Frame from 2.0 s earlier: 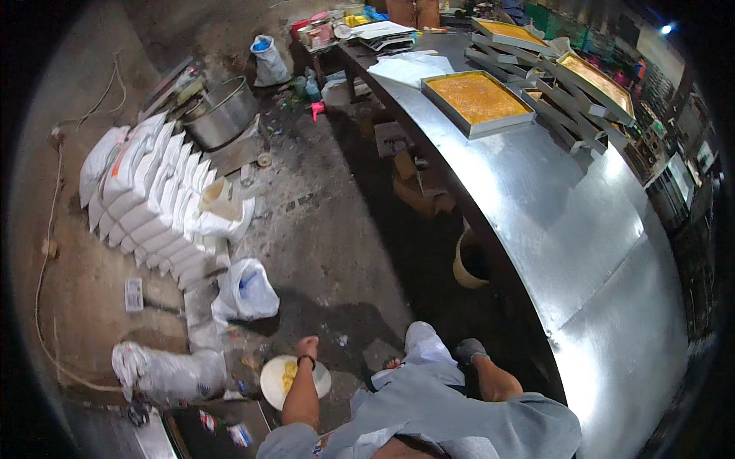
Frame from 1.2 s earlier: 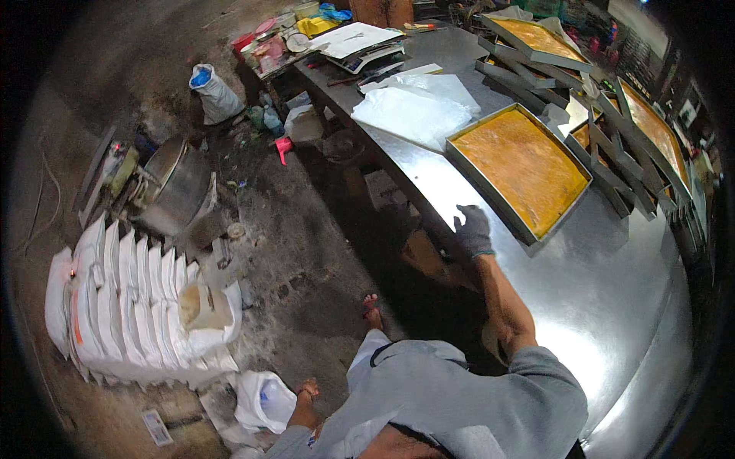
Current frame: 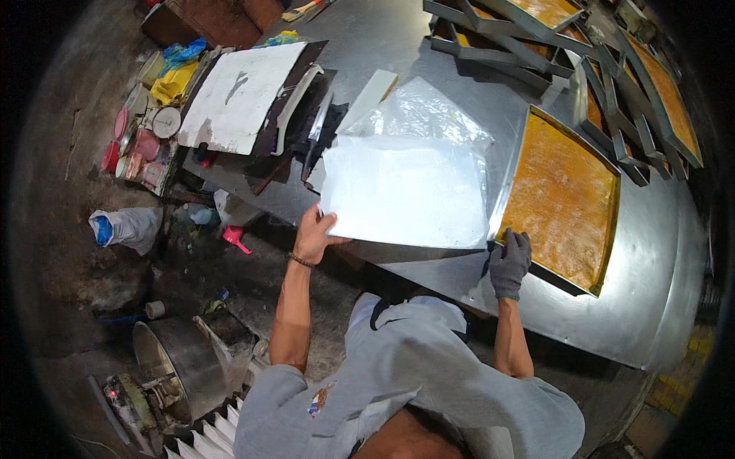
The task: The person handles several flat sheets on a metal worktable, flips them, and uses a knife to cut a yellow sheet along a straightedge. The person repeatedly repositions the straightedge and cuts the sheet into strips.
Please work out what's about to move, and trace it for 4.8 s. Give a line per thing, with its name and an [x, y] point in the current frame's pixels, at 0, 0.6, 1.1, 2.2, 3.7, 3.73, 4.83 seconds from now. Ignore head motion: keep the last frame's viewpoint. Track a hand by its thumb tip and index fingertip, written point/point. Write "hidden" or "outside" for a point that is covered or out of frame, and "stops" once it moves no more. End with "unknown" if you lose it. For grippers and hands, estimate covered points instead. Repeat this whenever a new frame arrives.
square metal baking tray: [557, 202] [562, 199] [526, 207] [521, 214] stops
yellow square slab: [559, 201] [566, 198] [527, 207] [521, 212] stops
white plastic sheet: [404, 193] [220, 79] [221, 97] stops
clear plastic sheet: [427, 115] [427, 115] [427, 115] [400, 135] [548, 182] [545, 185] [508, 210]
left hand: [335, 213]/[336, 202] [195, 132]/[187, 124] [213, 141]/[209, 151] [343, 102]/[350, 87] [422, 220]/[444, 216] [420, 226]/[441, 222] [395, 211]/[386, 198]
right hand: [502, 248]/[510, 232] [499, 233]/[502, 238] [438, 239]/[451, 233] [467, 80]/[482, 77] [603, 312]/[607, 308] [598, 315]/[602, 311] [583, 304]/[597, 299]

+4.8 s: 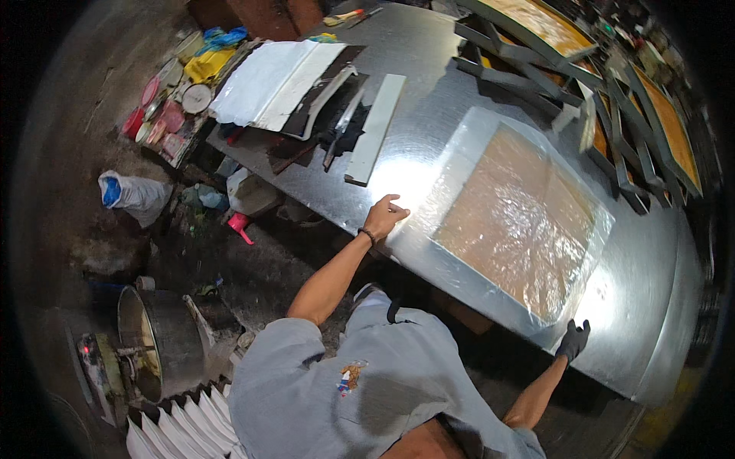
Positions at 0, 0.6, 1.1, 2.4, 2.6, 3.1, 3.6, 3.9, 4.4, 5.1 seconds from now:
clear plastic sheet: [508, 224] [455, 280] stops
dark brown board with white chips: [324, 92] [324, 92] [320, 84] [531, 217] [537, 229] [522, 220] [540, 201] [565, 143] [578, 218] [525, 227]
left hand: [403, 210]/[396, 198] [254, 123]/[259, 129] [252, 115]/[253, 121] [254, 121]/[257, 133] [344, 157]/[350, 158] [428, 214]/[427, 207] [430, 159]/[427, 146] [437, 41]/[446, 22] [396, 16]/outside [427, 217]/[422, 210]
right hand: [572, 323]/[586, 321] [403, 161]/[406, 154] [306, 126]/[309, 123] [577, 339]/[597, 309] [582, 343]/[600, 313] [574, 313]/[576, 310] [587, 336]/[587, 329] [657, 265]/[674, 246] [622, 302]/[619, 290] [515, 281]/[511, 277]

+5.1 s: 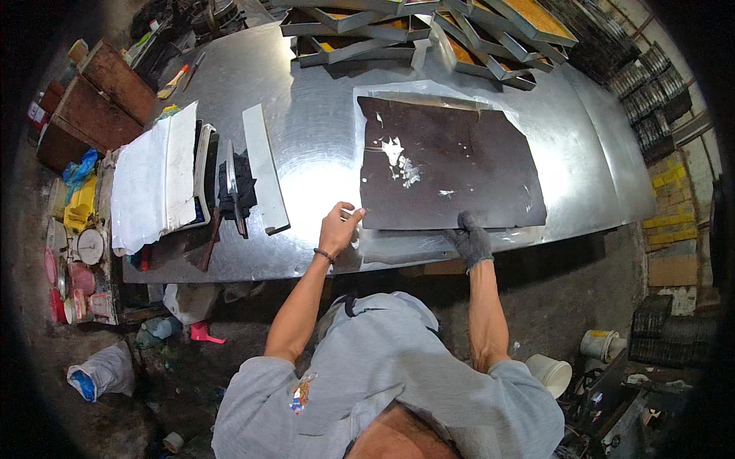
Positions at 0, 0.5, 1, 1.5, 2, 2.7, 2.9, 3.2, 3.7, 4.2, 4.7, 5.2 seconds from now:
square metal baking tray: [442, 233] [442, 233] [442, 233] [442, 233] [442, 233] [478, 245] [503, 247] [479, 218] [494, 200] [514, 68] [442, 116] [416, 127]
clear plastic sheet: [419, 247] [419, 247] [419, 247] [419, 247] [419, 247] [458, 255] [491, 254] [478, 223] [487, 217] [587, 125] [343, 109] [318, 127]
dark brown board with white chips: [448, 166] [443, 165] [439, 167] [439, 167] [439, 167] [451, 165] [456, 168] [448, 172] [446, 157] [407, 165] hidden hidden
long white straightedge: [265, 168] [265, 168] [263, 161] [240, 157] [229, 163] [242, 154] stops
left hand: [362, 214]/[353, 212] [360, 218]/[354, 217] [312, 205]/[288, 199] [260, 211]/[241, 190] [246, 215]/[232, 213] [429, 276]/[433, 272] [440, 254]/[446, 247] [434, 271]/[440, 266] [410, 222]/[408, 213] [441, 51]/[411, 36] [440, 151]/[425, 109] [402, 208]/[420, 169]
right hand: [467, 213]/[462, 212] [460, 215]/[453, 225] [461, 233]/[460, 248] [450, 250]/[447, 263] [447, 262]/[443, 268] [449, 225]/[442, 231] [451, 244]/[450, 255] [481, 276]/[476, 269] [444, 179]/[449, 156] [445, 149]/[438, 131] [399, 242]/[390, 221] [373, 264]/[360, 246]

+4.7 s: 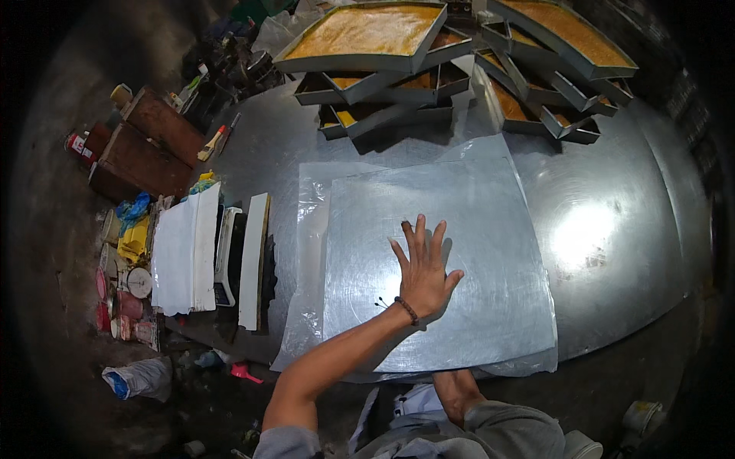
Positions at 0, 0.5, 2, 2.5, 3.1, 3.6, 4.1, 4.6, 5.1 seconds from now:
square metal baking tray: [436, 264] [425, 258] [415, 253] stops
left hand: [459, 271]/[441, 221] [405, 335]/[427, 298] [337, 341]/[325, 316] [340, 335]/[332, 319] [336, 336]/[330, 323] [340, 332]/[335, 320] [342, 329]/[338, 313] [304, 295]/[304, 279] [303, 231]/[309, 216]
right hand: [392, 372]/[390, 346] [367, 383]/[358, 362] [327, 298]/[332, 267] [421, 279]/[431, 245] [418, 194]/[426, 168] [346, 289]/[345, 260] [418, 295]/[428, 267] [536, 252]/[545, 236] [539, 212]/[547, 195]

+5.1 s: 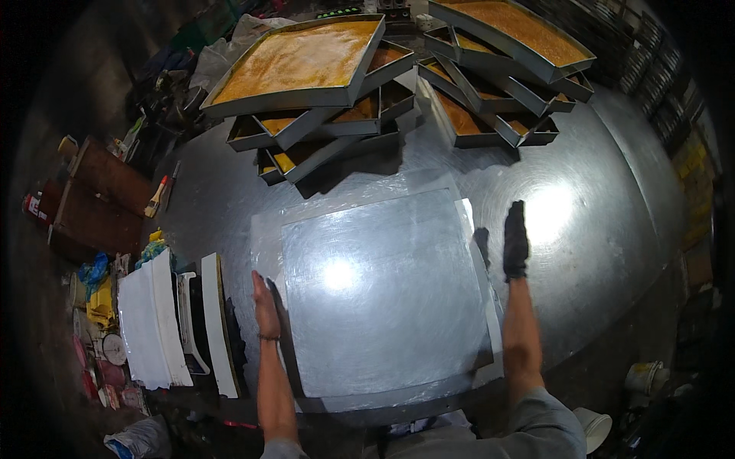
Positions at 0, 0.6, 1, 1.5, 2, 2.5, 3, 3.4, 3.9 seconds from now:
square metal baking tray: [385, 293] [380, 295] [380, 298] [378, 298] [381, 311] [632, 299] [582, 258] [569, 247] [566, 254]
left hand: [262, 294]/[265, 273] [286, 334]/[288, 309] [297, 329]/[290, 304] [296, 327]/[289, 302] [284, 337]/[270, 302] [444, 421]/[458, 359] [329, 417]/[320, 378] [313, 416]/[301, 388] [165, 390]/[163, 391]
right hand: [500, 226]/[505, 207] [483, 278]/[485, 256] [475, 278]/[472, 256] [495, 279]/[475, 255] [490, 279]/[491, 249] unknown

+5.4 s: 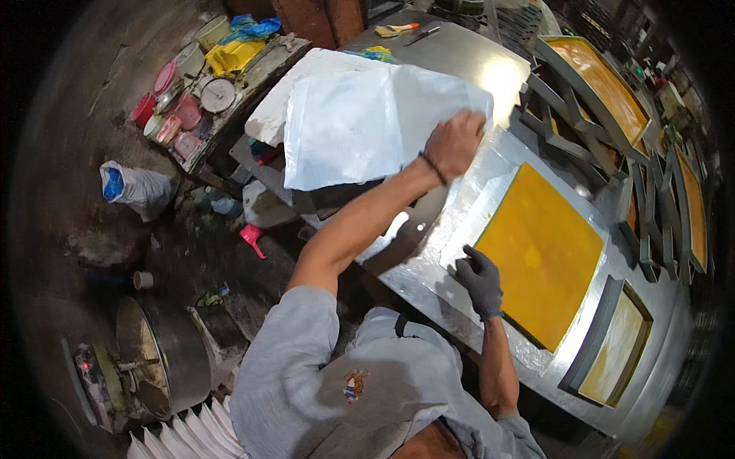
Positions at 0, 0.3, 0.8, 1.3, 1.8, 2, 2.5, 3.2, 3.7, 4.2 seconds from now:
white plastic sheet: [373, 124] [481, 146] [561, 158] [531, 245] [530, 248] [523, 239] [525, 253] stops
worn board, white on one side and brown on the other: [276, 106] [276, 106] [276, 106] [276, 106] [276, 106] [276, 106] [337, 101] [501, 116] [645, 241] [575, 268]
left hand: [482, 133]/[478, 128] [600, 69]/[589, 64] [485, 127]/[483, 106] [436, 239]/[427, 239] [436, 247]/[429, 248] [433, 245]/[427, 246] [342, 160]/[340, 159] [319, 189]/[331, 142] [518, 163]/[517, 118] [450, 220]/[439, 198]
right hand: [459, 261]/[466, 248] [449, 211]/[468, 204] [603, 291]/[620, 278] [555, 342]/[566, 321] [555, 348]/[569, 331] [553, 349]/[570, 333] [557, 320]/[569, 301] [584, 234]/[617, 222] [605, 276]/[602, 271] [533, 294]/[517, 298]

